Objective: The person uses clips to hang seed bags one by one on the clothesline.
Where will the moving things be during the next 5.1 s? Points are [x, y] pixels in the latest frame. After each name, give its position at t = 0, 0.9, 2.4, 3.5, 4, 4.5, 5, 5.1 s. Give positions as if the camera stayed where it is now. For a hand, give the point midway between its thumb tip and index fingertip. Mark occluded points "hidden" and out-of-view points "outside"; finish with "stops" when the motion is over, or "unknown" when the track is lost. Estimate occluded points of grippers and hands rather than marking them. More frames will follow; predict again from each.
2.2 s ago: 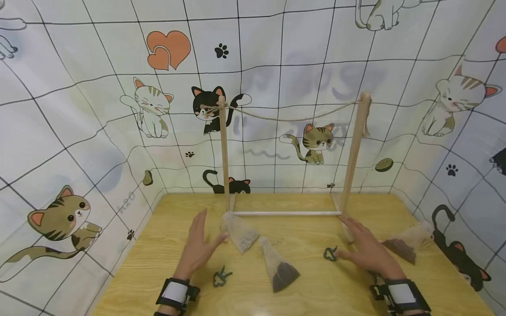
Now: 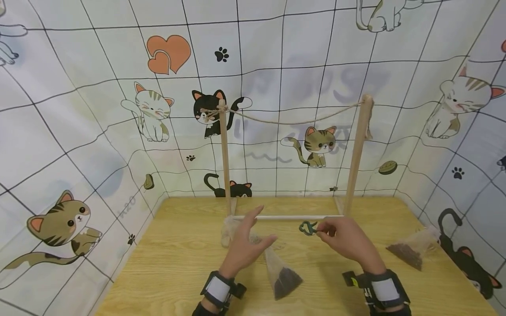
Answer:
green plastic clip: [308, 228] [288, 234] [283, 227] [294, 222] [308, 215] [317, 213] stops
mesh bag of pale seeds: [233, 229] [233, 229] [233, 229] [233, 229] [233, 229] [248, 241] stops
left hand: [272, 221] [291, 233] [284, 228] [259, 214] [233, 208] [232, 220] [236, 230] [238, 232]
right hand: [321, 235] [302, 239] [295, 224] [305, 219] [320, 214] [330, 211] stops

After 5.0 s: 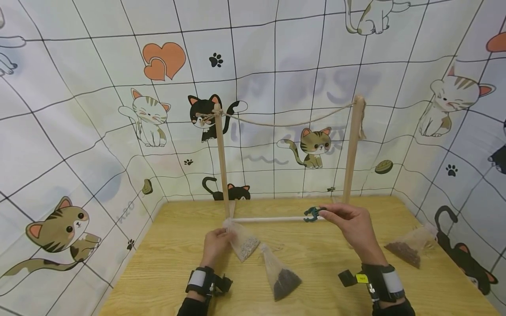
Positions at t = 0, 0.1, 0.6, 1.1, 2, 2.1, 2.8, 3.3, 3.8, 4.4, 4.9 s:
green plastic clip: [312, 213] [312, 214] [313, 214] [311, 213] [297, 186] [295, 182] [279, 149] [268, 130] [260, 117] [250, 125] [250, 126]
mesh bag of pale seeds: [242, 241] [242, 241] [244, 239] [243, 236] [242, 205] [242, 201] [238, 176] [240, 164] [243, 153] [249, 150] [251, 154]
left hand: [235, 232] [237, 234] [243, 230] [243, 228] [242, 194] [242, 190] [239, 162] [240, 151] [243, 141] [248, 138] [250, 139]
right hand: [325, 211] [325, 211] [326, 211] [325, 211] [310, 182] [308, 178] [290, 143] [278, 124] [268, 110] [257, 116] [255, 122]

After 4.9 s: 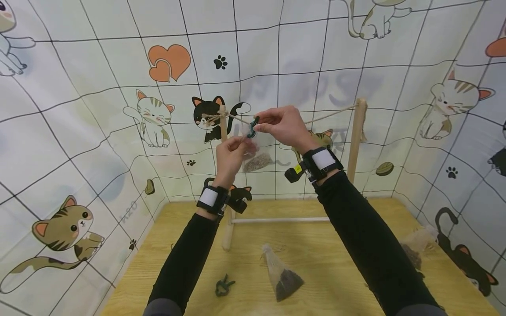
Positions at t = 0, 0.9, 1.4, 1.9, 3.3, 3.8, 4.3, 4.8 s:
left hand: [253, 140] [253, 145] [245, 149] [241, 167] [243, 207] [247, 211] [255, 214] [256, 215]
right hand: [259, 123] [257, 129] [275, 139] [304, 162] [362, 215] [369, 245] [378, 265] [381, 271]

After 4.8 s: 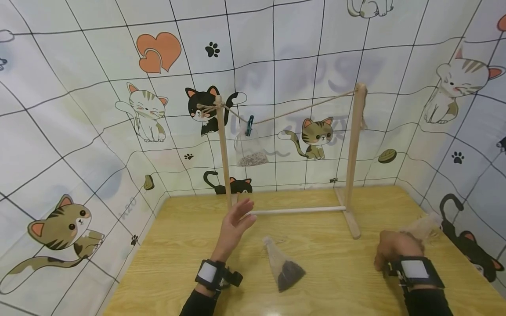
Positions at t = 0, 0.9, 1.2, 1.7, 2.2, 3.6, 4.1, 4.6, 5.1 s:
green plastic clip: [386, 269] [366, 244] [349, 233] [325, 220] [309, 215] [292, 218] [290, 218] [286, 218] [278, 217]
left hand: [255, 209] [261, 211] [265, 210] [269, 212] [277, 215] [287, 222] [286, 222] [282, 219] [276, 216]
right hand: [383, 261] [365, 240] [350, 230] [330, 217] [317, 213] [299, 222] [298, 222] [295, 223] [291, 225]

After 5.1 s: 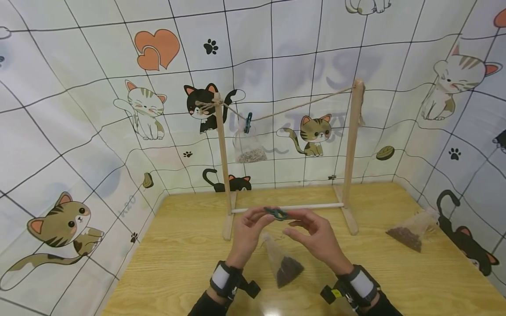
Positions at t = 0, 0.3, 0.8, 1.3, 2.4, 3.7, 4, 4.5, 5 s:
green plastic clip: [277, 213] [265, 210] [249, 208] [243, 208] [243, 208] [246, 207] [248, 196] [251, 167] [264, 135]
mesh bag of black seeds: [284, 262] [284, 262] [284, 262] [284, 262] [282, 264] [295, 224] [304, 204] [306, 180] [305, 165]
left hand: [275, 212] [263, 208] [248, 205] [240, 204] [241, 204] [243, 203] [245, 192] [248, 163] [259, 129]
right hand: [290, 222] [293, 219] [289, 230] [282, 246] [285, 266] [302, 227] [309, 207] [311, 183] [307, 166]

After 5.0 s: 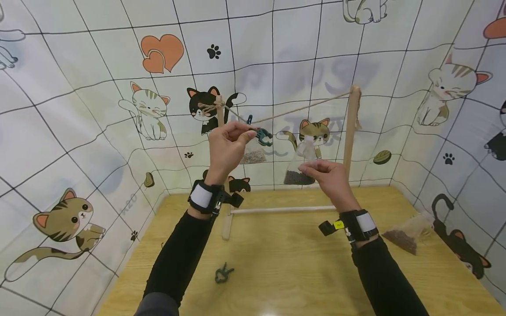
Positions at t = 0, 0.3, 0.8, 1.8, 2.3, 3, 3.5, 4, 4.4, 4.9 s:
green plastic clip: [263, 136] [271, 116] [276, 109] [283, 115] [282, 118] [281, 120] stops
mesh bag of black seeds: [302, 165] [298, 157] [295, 147] [284, 142] [280, 143] [280, 148] stops
left hand: [258, 130] [266, 109] [274, 99] [282, 104] [282, 108] [286, 111] [286, 116] [280, 110] [263, 123] [246, 158]
right hand: [305, 167] [302, 159] [299, 149] [287, 140] [280, 141] [281, 147] [287, 151] [293, 151] [303, 158] [315, 174]

